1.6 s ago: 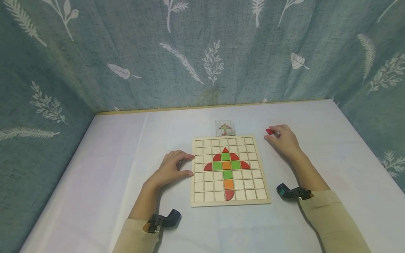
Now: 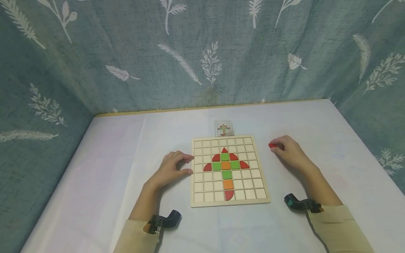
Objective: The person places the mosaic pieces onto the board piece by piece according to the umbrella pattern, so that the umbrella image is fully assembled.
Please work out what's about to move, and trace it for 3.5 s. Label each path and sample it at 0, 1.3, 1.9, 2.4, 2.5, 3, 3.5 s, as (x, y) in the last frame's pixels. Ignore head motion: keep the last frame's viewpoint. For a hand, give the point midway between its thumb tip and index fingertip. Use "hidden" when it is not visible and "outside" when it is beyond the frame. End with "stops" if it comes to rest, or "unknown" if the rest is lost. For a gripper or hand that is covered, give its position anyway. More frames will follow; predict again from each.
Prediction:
red wooden mosaic piece: (273, 145) (251, 152) (240, 159) (231, 167) (230, 169) (220, 188) hidden
right hand: (266, 146) (244, 154) (234, 160) (225, 169) (223, 171) (213, 188) unknown

